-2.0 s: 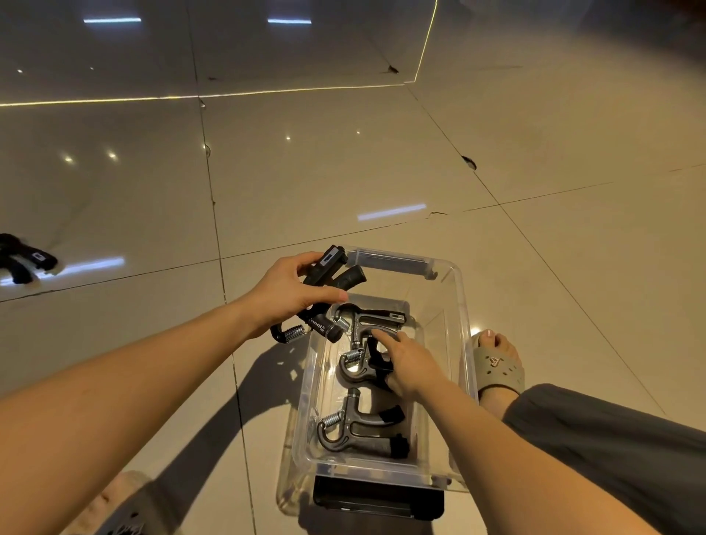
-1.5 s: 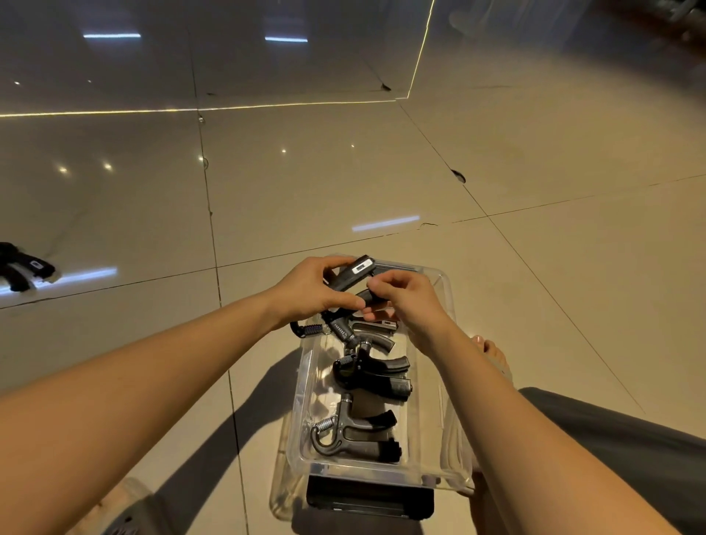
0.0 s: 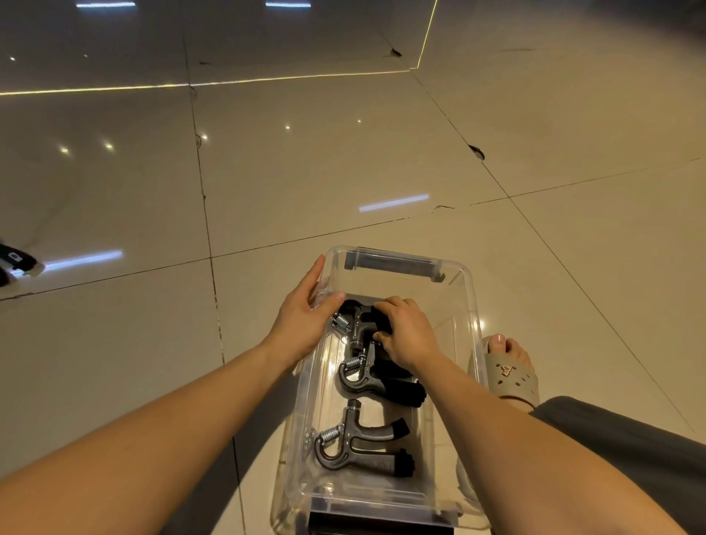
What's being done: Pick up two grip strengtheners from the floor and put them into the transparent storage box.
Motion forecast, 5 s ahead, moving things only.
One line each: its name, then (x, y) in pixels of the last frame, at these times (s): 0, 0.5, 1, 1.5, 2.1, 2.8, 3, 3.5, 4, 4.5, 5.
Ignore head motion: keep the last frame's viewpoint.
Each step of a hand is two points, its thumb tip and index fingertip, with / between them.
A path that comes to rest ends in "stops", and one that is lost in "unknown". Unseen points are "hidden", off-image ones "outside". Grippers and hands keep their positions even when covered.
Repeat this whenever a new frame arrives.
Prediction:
grey and black grip strengthener: (360, 321) (365, 323) (366, 325) (370, 346) stops
grey and black grip strengthener: (13, 265) (13, 265) (13, 265) (13, 265) (13, 265) (13, 265) outside (24, 262) outside outside outside
left hand: (342, 294)/(323, 251) (343, 295)/(323, 250) (338, 299)/(323, 261) (213, 294)/(213, 252) outside outside outside outside outside outside outside
right hand: (377, 335)/(375, 304) (390, 331)/(399, 304) (395, 323)/(398, 305) (358, 293)/(359, 279) outside outside outside outside outside outside outside

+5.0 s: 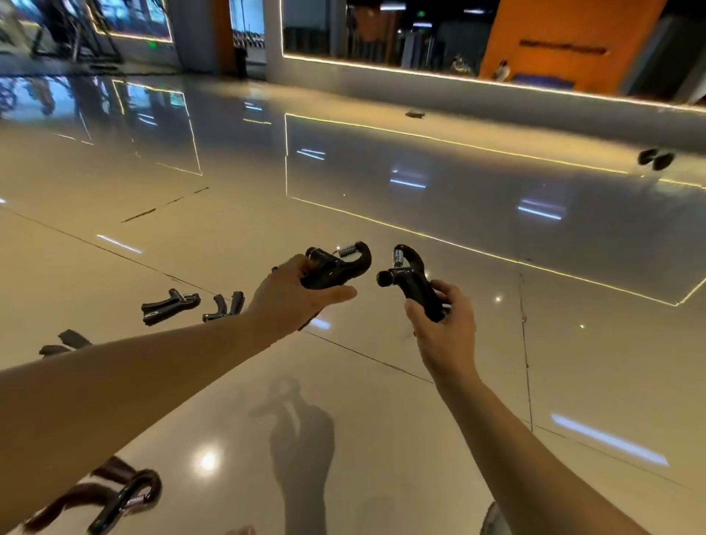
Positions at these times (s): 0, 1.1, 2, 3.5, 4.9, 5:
grey and black grip strengthener: (411, 281) outside outside outside stops
grey and black grip strengthener: (334, 267) hidden outside outside outside outside

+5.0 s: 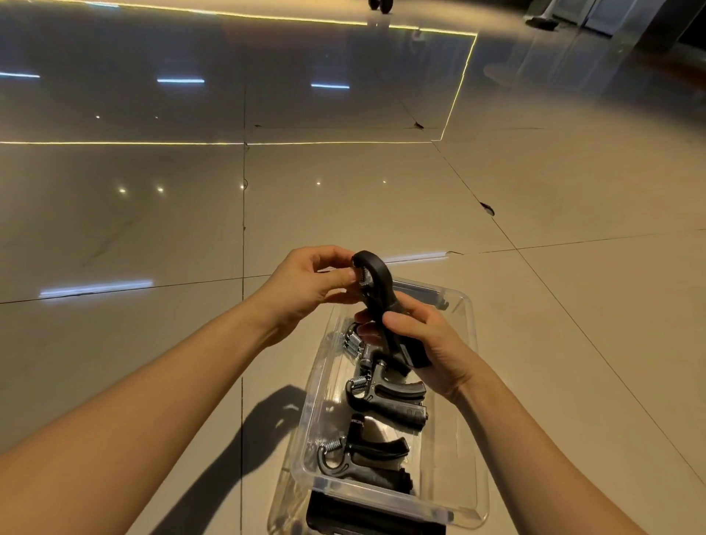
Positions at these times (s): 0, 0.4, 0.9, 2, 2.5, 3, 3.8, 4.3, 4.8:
grey and black grip strengthener: (386, 307) (382, 346) (380, 382) (367, 393) hidden hidden hidden hidden hidden
left hand: (352, 273)/(364, 267) (353, 341)/(351, 331) (338, 341)/(328, 344) (318, 368)/(307, 376) outside outside outside outside outside
right hand: (377, 321)/(364, 297) (384, 372)/(387, 322) (394, 405)/(394, 372) (368, 410)/(374, 372) (161, 288)/(166, 255) outside outside outside outside

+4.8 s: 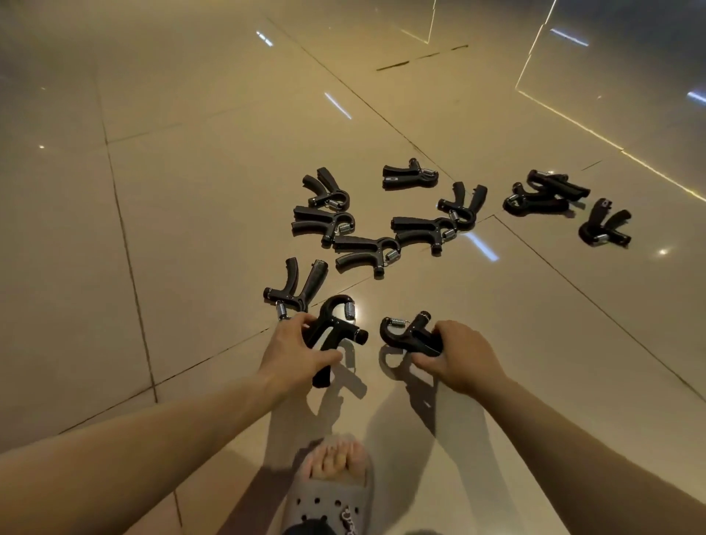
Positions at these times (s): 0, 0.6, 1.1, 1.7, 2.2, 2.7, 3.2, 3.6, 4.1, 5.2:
grey and black grip strengthener: (411, 335) (693, 369) hidden hidden hidden hidden outside outside hidden hidden
grey and black grip strengthener: (333, 333) (610, 370) hidden hidden hidden hidden hidden hidden hidden hidden
left hand: (343, 354)/(321, 320) (541, 342)/(504, 266) unknown
right hand: (407, 356)/(430, 345) (649, 389)/(695, 345) unknown

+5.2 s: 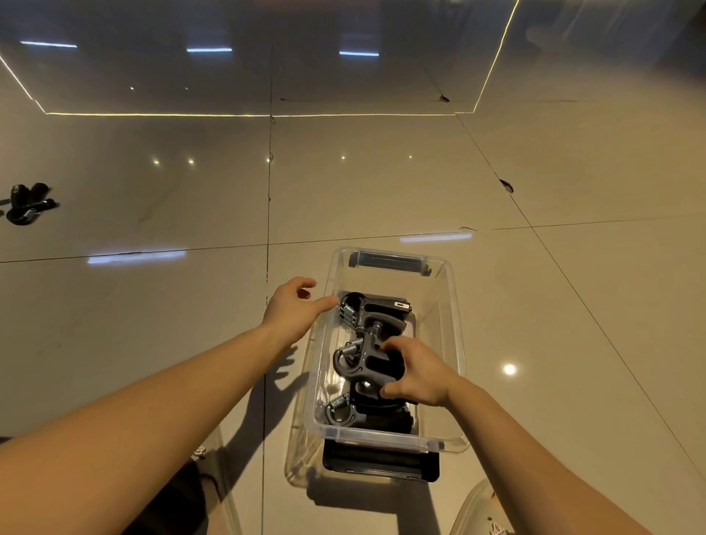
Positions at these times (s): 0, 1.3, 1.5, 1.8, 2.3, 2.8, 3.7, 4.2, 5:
grey and black grip strengthener: (370, 362) (361, 404) stops
left hand: (337, 296)/(319, 281) (342, 324)/(324, 286) (331, 323)/(313, 285) (239, 302)/(243, 296) outside outside outside outside outside
right hand: (379, 391)/(380, 353) (373, 424)/(367, 382) (366, 396)/(368, 360) (291, 311)/(298, 297) outside outside outside outside outside

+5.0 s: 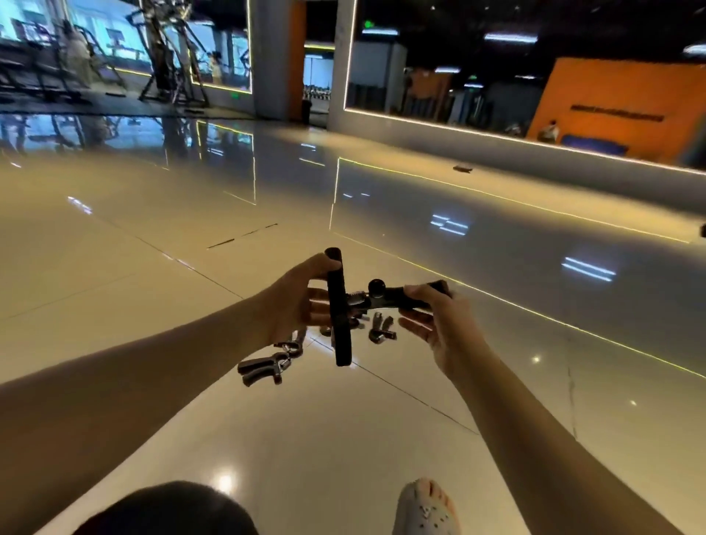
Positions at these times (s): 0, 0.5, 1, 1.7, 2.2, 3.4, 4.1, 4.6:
grey and black grip strengthener: (399, 297) (703, 426) hidden hidden outside outside outside outside
grey and black grip strengthener: (339, 307) (587, 411) hidden hidden outside outside outside outside
left hand: (342, 268)/(342, 281) (552, 297)/(531, 306) outside outside outside outside outside outside
right hand: (404, 293)/(415, 292) (657, 399)/(668, 386) outside unknown

